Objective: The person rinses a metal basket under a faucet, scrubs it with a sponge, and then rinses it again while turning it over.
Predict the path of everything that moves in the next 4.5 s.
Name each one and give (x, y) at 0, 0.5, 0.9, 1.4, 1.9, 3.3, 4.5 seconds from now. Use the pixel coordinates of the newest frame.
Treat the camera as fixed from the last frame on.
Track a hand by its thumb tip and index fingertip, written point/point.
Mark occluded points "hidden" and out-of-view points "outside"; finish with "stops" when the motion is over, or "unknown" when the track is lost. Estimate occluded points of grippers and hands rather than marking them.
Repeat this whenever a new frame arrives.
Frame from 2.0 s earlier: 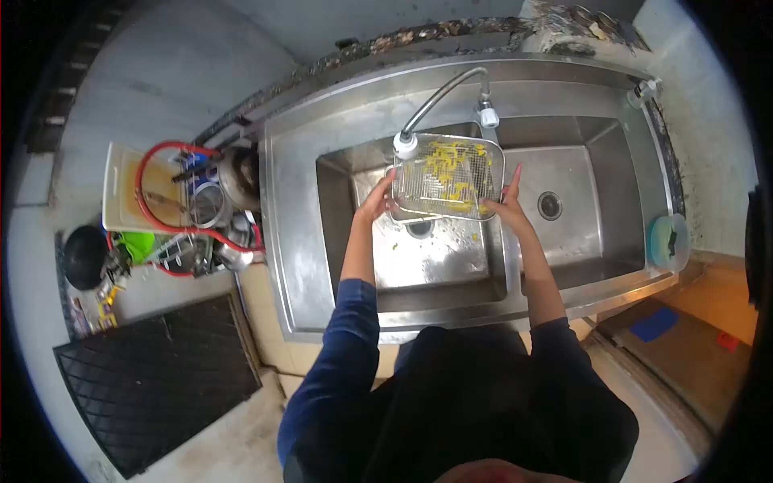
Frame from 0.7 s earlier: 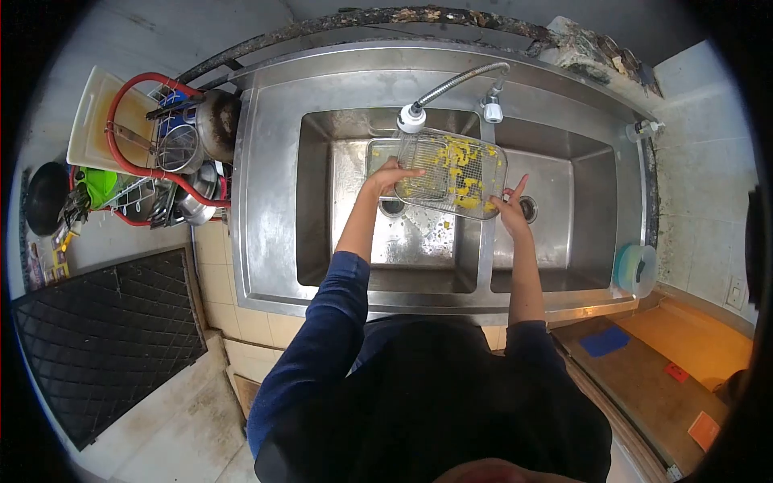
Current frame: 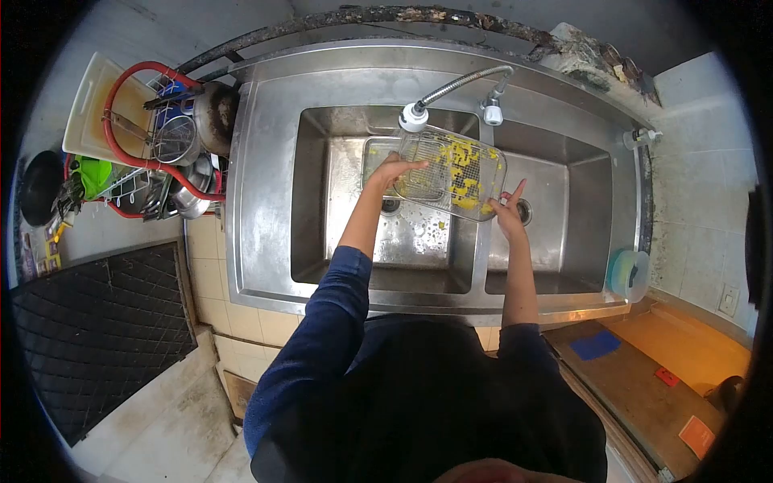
rectangular wire mesh basket: (451, 174) (451, 173) (452, 172) (450, 171) (451, 174) (450, 177) (431, 175)
left hand: (426, 163)/(401, 157) (419, 157)/(403, 156) (421, 155)/(404, 158) (399, 144)/(409, 150) (389, 151)/(428, 160) (403, 150)/(414, 143) (388, 157)/(388, 164)
right hand: (488, 200)/(525, 183) (487, 200)/(525, 183) (487, 200)/(525, 182) (489, 201)/(525, 185) (493, 205)/(524, 191) (496, 205)/(523, 191) (472, 201)/(511, 165)

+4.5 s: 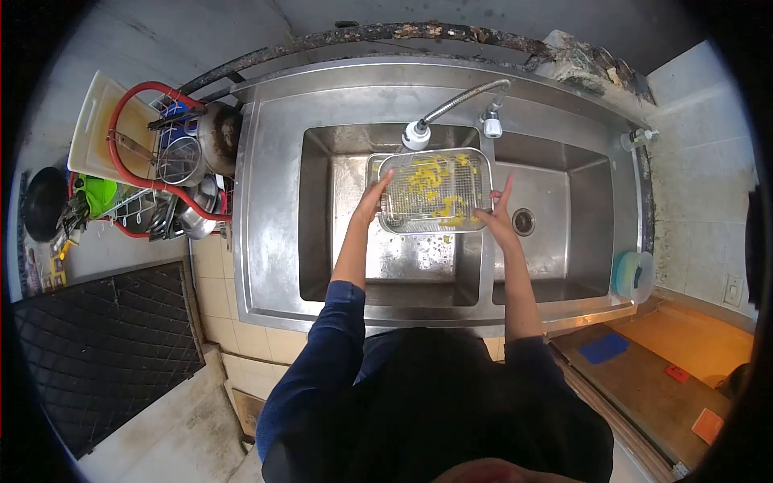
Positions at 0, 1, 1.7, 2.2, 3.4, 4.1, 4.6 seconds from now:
rectangular wire mesh basket: (435, 191) (428, 175) (427, 162) (429, 159) (430, 160) (436, 164) (435, 165)
left hand: (392, 174)/(391, 181) (375, 178)/(386, 189) (384, 168)/(398, 172) (392, 153)/(404, 152) (412, 163)/(397, 152) (409, 148)/(403, 159) (399, 152)/(404, 159)
right hand: (476, 214)/(512, 177) (468, 151)/(486, 121) (448, 178)/(469, 188) (454, 174)/(475, 183) (455, 177)/(473, 187) (459, 179)/(479, 190) (458, 182)/(479, 191)

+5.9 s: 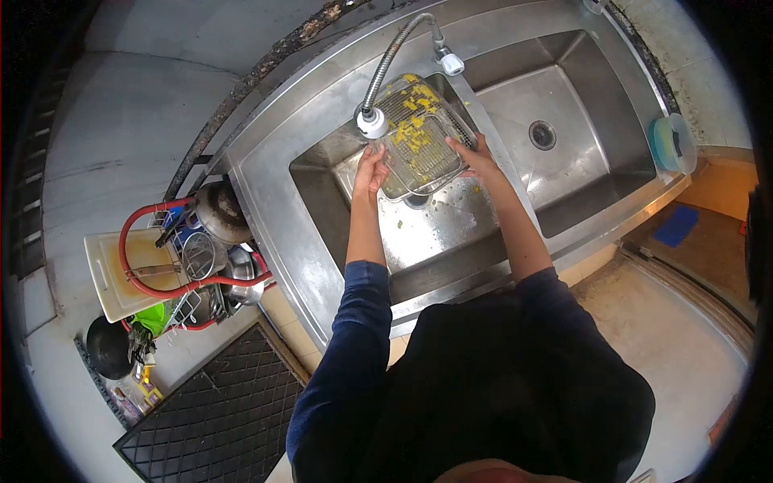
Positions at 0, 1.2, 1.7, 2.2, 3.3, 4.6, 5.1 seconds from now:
rectangular wire mesh basket: (419, 138) (423, 158) (426, 160) (424, 159) (422, 160) (432, 159) (427, 156)
left hand: (378, 144)/(377, 144) (377, 152)/(376, 140) (387, 137)/(393, 138) (386, 140)/(382, 153) (385, 147)/(398, 143) (382, 141)/(394, 132) (379, 139)/(391, 131)
right hand: (448, 142)/(472, 135) (470, 160)/(472, 160) (470, 169)/(463, 174) (469, 175)/(478, 169) (466, 169)/(465, 171) (478, 176)/(476, 174) (475, 169)/(477, 166)

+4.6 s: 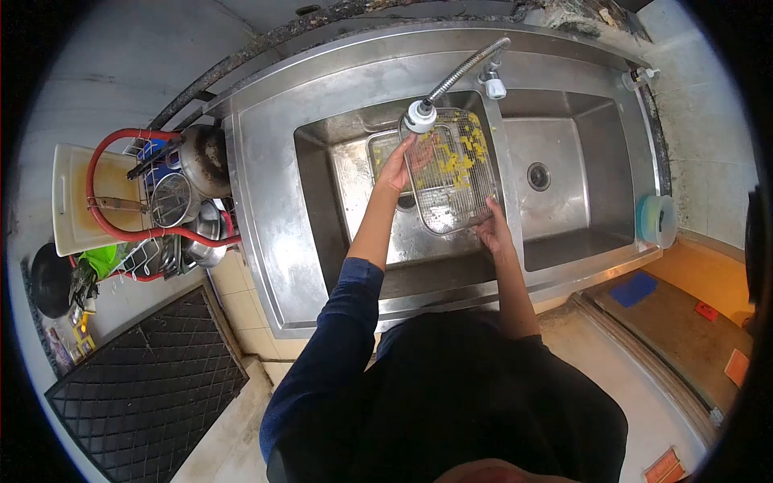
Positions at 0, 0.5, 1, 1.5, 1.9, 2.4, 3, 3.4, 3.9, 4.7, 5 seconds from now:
rectangular wire mesh basket: (449, 169) (446, 165) (444, 167) (445, 167) (446, 164) (444, 150) (444, 153) (450, 147) (448, 143) (439, 141) (442, 140)
left hand: (409, 136)/(420, 132) (407, 133)/(419, 129) (410, 138)/(419, 132) (405, 140)/(412, 134) (412, 137)/(418, 133) (414, 136)/(390, 127) (416, 136)/(387, 136) (430, 157)/(398, 123) (422, 151)/(397, 116) (400, 129)/(382, 121) (413, 150)/(385, 122)
right hand: (487, 199)/(483, 196) (487, 191)/(487, 189) (488, 193)/(485, 192) (488, 196)/(487, 189) (486, 196)/(491, 186) (470, 183)/(495, 171) (468, 190)/(494, 177) (481, 179)/(501, 171) (479, 178)/(499, 168) (466, 176)/(493, 165) (473, 173)/(495, 162)

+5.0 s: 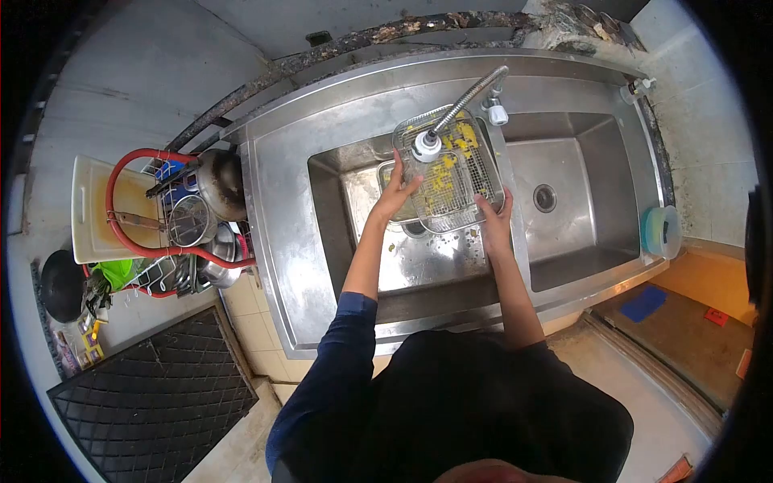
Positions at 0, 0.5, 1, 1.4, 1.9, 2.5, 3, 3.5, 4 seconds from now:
rectangular wire mesh basket: (448, 168) (432, 168) (437, 173) (441, 154) (451, 142) (436, 152) (422, 159) (433, 166) (450, 180)
left hand: (421, 178)/(394, 152) (419, 176)/(377, 160) (425, 166)/(379, 148) (430, 179)/(392, 132) (425, 176)/(399, 130) (425, 177)/(381, 140) (413, 161)/(371, 146) (409, 151)/(378, 159) (428, 171)/(406, 169)
right hand: (478, 199)/(500, 187) (458, 197)/(484, 183) (464, 196)/(487, 190) (469, 182)/(492, 174) (477, 177)/(503, 165) (462, 182)/(486, 174) (445, 185)/(473, 176) (449, 200)/(479, 190) (469, 221)/(496, 213)

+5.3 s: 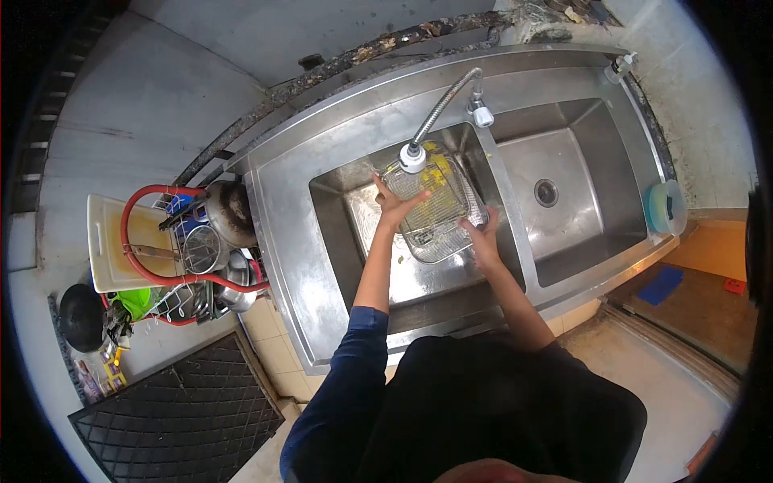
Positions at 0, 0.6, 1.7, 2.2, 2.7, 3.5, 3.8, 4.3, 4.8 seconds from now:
rectangular wire mesh basket: (432, 203) (433, 195) (418, 185) (421, 185) (422, 183) (465, 203) (452, 193) (449, 203) (448, 220)
left hand: (431, 194)/(369, 179) (429, 191)/(369, 168) (418, 182)/(352, 168) (422, 184)/(355, 166) (416, 179)/(353, 168) (417, 184)/(412, 175) (403, 171)/(392, 169) (411, 172)/(399, 170) (417, 193)/(408, 181)
right hand: (460, 219)/(484, 203) (457, 220)/(481, 205) (445, 215)/(469, 191) (449, 218)/(474, 196) (450, 212)/(474, 190) (514, 223)/(521, 201) (497, 213)/(507, 190) (491, 223)/(504, 192) (492, 234)/(496, 196)

